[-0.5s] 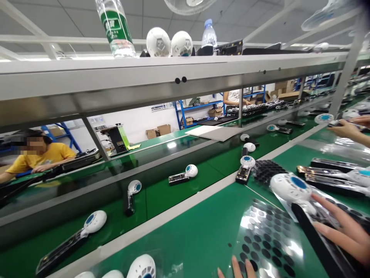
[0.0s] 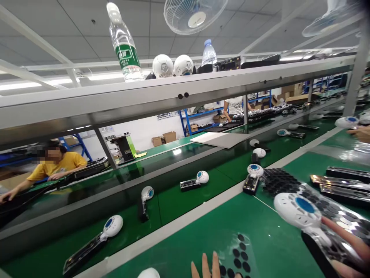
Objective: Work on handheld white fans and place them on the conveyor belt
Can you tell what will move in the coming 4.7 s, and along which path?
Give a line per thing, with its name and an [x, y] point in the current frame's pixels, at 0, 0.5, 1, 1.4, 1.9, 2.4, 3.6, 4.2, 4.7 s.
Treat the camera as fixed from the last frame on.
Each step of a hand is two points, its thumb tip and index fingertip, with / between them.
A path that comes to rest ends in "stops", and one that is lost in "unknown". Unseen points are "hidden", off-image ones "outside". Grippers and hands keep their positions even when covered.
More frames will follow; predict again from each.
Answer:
white fan with black handle: hidden [215, 249] [236, 240] [264, 223] stops
white fan with black handle: [195, 181] [195, 181] [203, 176] [211, 170] [184, 228] hidden [182, 215] [181, 211] [180, 216]

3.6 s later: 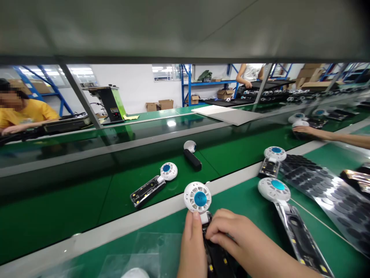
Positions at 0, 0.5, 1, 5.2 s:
right hand: [213, 234]/[207, 246] [219, 237]/[211, 241] [222, 266]/[210, 261] [226, 205]/[210, 192]

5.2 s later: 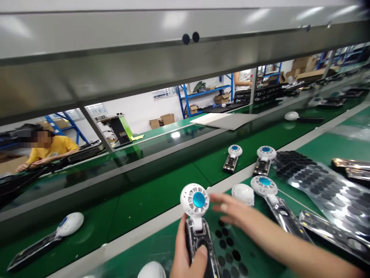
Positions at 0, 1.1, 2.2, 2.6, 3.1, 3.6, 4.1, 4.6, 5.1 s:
white fan with black handle: [232, 158] [191, 229] [202, 243] [202, 244] [200, 241] [202, 242] [202, 243] [213, 222] [201, 164]
white fan with black handle: [47, 241] [47, 241] [47, 241] [47, 241] [47, 241] [47, 241] [47, 241] [47, 241] [155, 188]
right hand: [216, 203]/[206, 194] [225, 234]/[213, 214] [228, 225]/[221, 229] [216, 243]/[212, 250] [208, 249]/[200, 256] [209, 252]/[202, 262] [212, 256]/[201, 228] [212, 215]/[208, 200] [202, 179]/[199, 169]

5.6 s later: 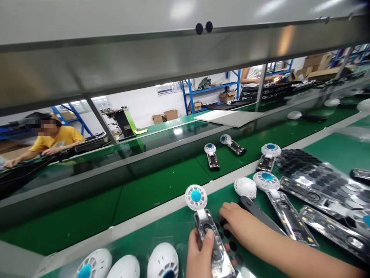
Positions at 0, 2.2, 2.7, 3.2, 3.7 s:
left hand: [210, 224]/[207, 230] [224, 251]/[199, 232] [224, 248]/[202, 230] stops
right hand: [232, 224]/[222, 227] [219, 227]/[220, 231] [220, 236]/[218, 243] stops

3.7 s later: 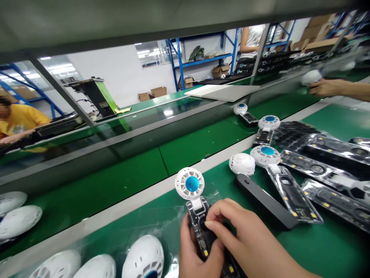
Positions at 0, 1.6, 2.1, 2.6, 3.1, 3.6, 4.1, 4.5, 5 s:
white fan with black handle: [258, 188] [258, 188] [245, 177] [191, 227] [192, 225] [195, 225] [199, 229] [199, 230] [202, 231]
white fan with black handle: [199, 217] [222, 205] [210, 119] stops
right hand: [213, 220]/[211, 230] [222, 212]/[208, 184] [253, 207]/[233, 184] [215, 207]/[204, 209] [216, 207]/[207, 210] [211, 223]/[211, 237] [207, 236]/[201, 249] [207, 234]/[205, 250] [211, 242]/[197, 210]

